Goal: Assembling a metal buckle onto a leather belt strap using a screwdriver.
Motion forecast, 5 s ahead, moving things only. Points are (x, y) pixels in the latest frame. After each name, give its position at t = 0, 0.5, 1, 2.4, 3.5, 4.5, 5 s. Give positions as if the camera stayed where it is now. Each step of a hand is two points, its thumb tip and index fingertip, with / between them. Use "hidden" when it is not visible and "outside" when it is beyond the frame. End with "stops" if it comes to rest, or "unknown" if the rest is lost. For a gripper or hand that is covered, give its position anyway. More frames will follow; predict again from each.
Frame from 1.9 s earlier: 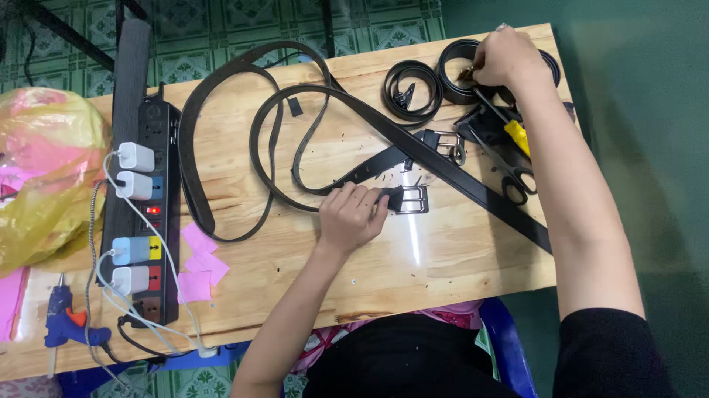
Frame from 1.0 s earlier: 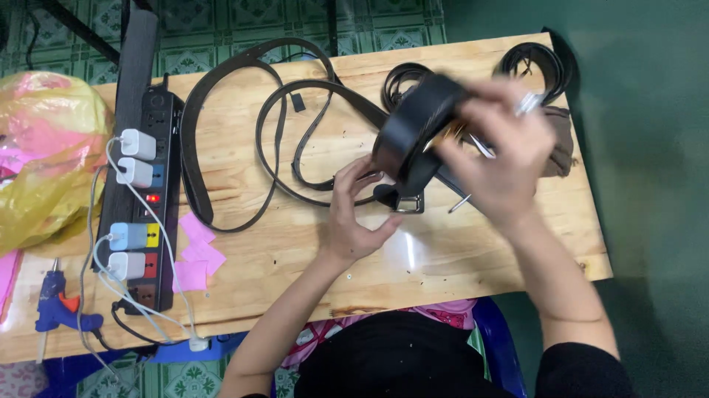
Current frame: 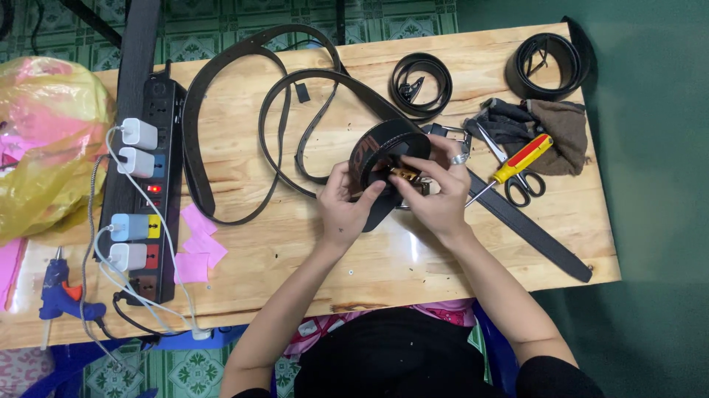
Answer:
black belt with gold buckle: (390, 160) (370, 165) (351, 156) (387, 167) (388, 164) (394, 161) (388, 165)
left hand: (381, 180)/(365, 166) (390, 186)/(359, 156) (352, 164)/(345, 151) (366, 172)/(357, 141) (375, 183)/(357, 150) (400, 210)/(408, 174) (388, 193)/(389, 180)
right hand: (395, 173)/(405, 156) (384, 197)/(389, 165) (387, 189)/(400, 154) (419, 170)/(436, 141) (409, 201)/(409, 184) (392, 218)/(401, 198) (402, 194)/(410, 185)

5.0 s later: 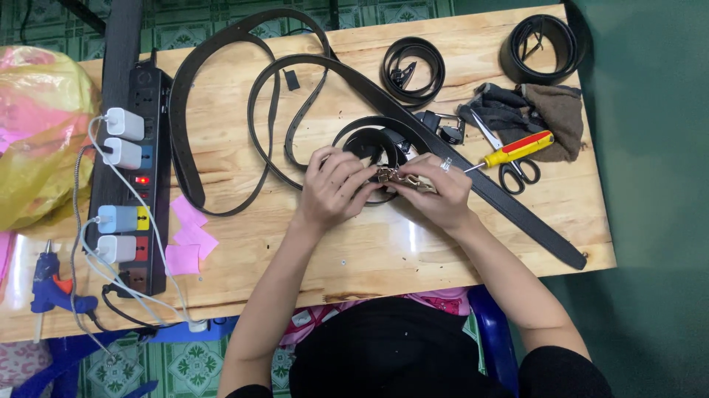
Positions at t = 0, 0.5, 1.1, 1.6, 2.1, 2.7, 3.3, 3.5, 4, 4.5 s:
yellow and red screwdriver: (505, 155) (505, 155) (505, 155) (498, 164) (497, 182) stops
black-handled scissors: (506, 158) (506, 158) (506, 158) (506, 158) (492, 138) (514, 119) (412, 185) (405, 189) (401, 196) (398, 204)
left hand: (377, 181)/(378, 168) (381, 192)/(375, 194) (399, 212)/(381, 162) (338, 179)/(339, 145) (356, 182)/(345, 144) (352, 183)/(341, 145) (359, 180)/(344, 147) (363, 182)/(351, 152) (368, 187)/(369, 162) (368, 189)/(370, 164)
right hand: (391, 183)/(399, 173) (397, 193)/(398, 199) (387, 212)/(389, 197) (506, 166)/(496, 157) (496, 145)/(503, 144) (511, 124)/(514, 112) (418, 184)/(412, 187) (412, 186)/(409, 193) (406, 188)/(407, 199) (407, 206)/(411, 218)

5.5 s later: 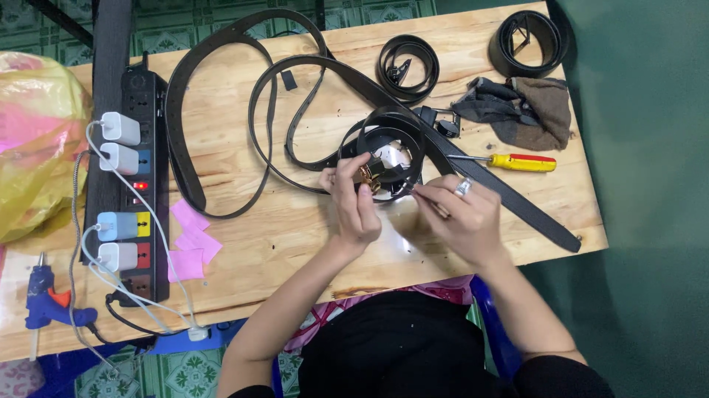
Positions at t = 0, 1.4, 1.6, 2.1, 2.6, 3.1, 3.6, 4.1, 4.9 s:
black-handled scissors: (414, 192) (402, 200) (400, 201) (407, 189) (483, 130) (496, 112) (483, 108) (508, 116) (508, 116)
left hand: (365, 188)/(368, 155) (357, 190)/(365, 172) (361, 188)/(362, 174) (375, 182)/(361, 177) (354, 159)/(359, 138) (359, 165)/(366, 142) (365, 171)/(370, 141) (379, 187)/(385, 149) (361, 174)/(384, 151)
right hand: (413, 190)/(414, 195) (403, 200)/(408, 208) (399, 201)/(399, 206) (404, 191)/(405, 194) (481, 129)/(483, 130) (479, 119)/(482, 97) (469, 102)/(478, 84) (399, 168)/(399, 146) (390, 174)/(387, 155)

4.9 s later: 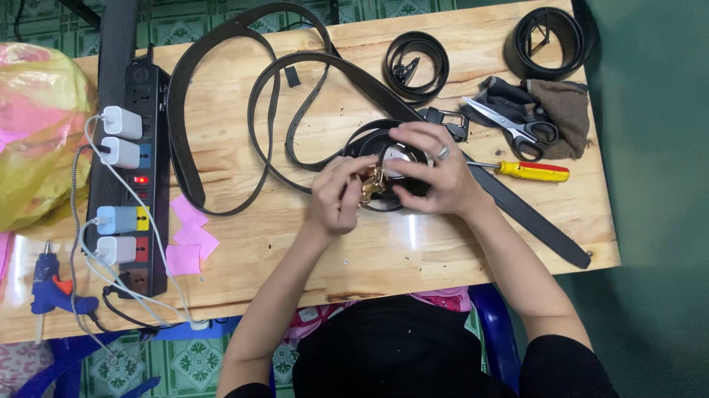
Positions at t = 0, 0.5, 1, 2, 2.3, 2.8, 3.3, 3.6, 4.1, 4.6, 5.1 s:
black belt with gold buckle: (385, 158) (386, 157) (394, 159) (395, 161) (392, 161) (393, 162) (393, 165) (398, 168) (387, 166) stops
yellow and red screwdriver: (518, 170) (518, 170) (518, 170) (518, 170) (518, 170) (518, 170) (511, 171) (508, 146) (433, 226) (435, 224) (441, 227)
left hand: (356, 183)/(381, 160) (359, 170)/(376, 162) (360, 175)/(382, 173) (353, 170)/(376, 168) (353, 171)/(376, 171) (352, 174)/(379, 174) (324, 157)/(354, 136) (333, 160)/(369, 145) (315, 150)/(358, 147) (319, 148)/(362, 147) (337, 160)/(365, 150)
right hand: (388, 183)/(385, 164) (378, 187)/(378, 178) (380, 190)/(383, 186) (381, 189)/(382, 179) (379, 191)/(374, 179) (383, 197)/(380, 184) (493, 168)/(496, 160) (495, 146)/(488, 139) (386, 193)/(360, 159) (387, 197)/(358, 157) (386, 191)/(360, 156)

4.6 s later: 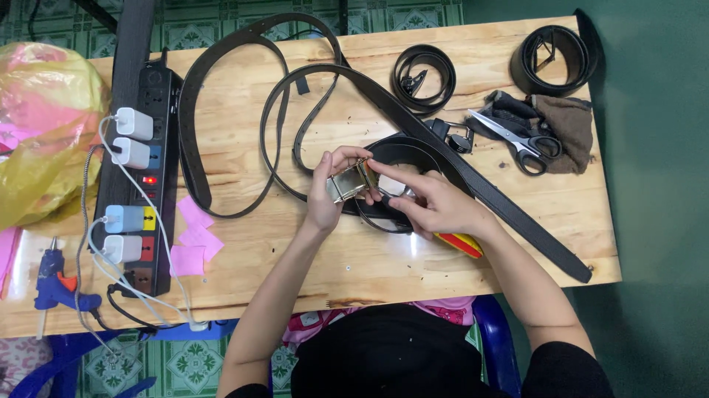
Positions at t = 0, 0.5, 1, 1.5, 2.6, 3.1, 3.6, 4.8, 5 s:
yellow and red screwdriver: (443, 233) (448, 239) (439, 246) (427, 249) (420, 253) (440, 246) (423, 251) (446, 247) (447, 249)
left hand: (327, 154)/(369, 155) (345, 167)/(372, 157) (341, 172)/(366, 156) (337, 178)/(361, 157) (343, 183)/(367, 159) (346, 175)/(369, 157) (345, 183)/(371, 158) (378, 197)/(381, 172) (375, 198)/(379, 172)

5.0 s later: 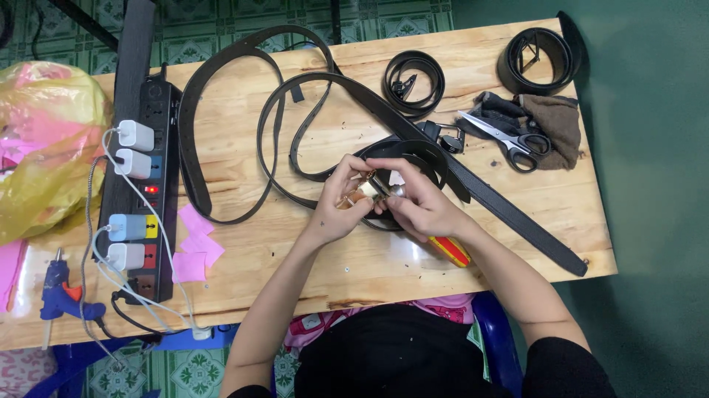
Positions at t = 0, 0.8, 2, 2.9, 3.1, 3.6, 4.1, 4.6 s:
yellow and red screwdriver: (439, 242) (432, 241) (429, 234) (432, 236) (423, 242) (421, 242) (431, 238) (448, 221)
left hand: (369, 198)/(372, 172) (358, 188)/(367, 158) (348, 178)/(346, 152) (357, 183)/(359, 159) (359, 186)/(356, 159) (363, 192)/(364, 165) (358, 187)/(372, 162) (351, 189)/(367, 158)
right hand: (396, 201)/(372, 166) (386, 197)/(369, 152) (391, 191)/(365, 164) (389, 196)/(363, 165) (387, 197)/(362, 164) (386, 193)/(363, 163) (391, 190)/(368, 164) (404, 186)/(378, 171)

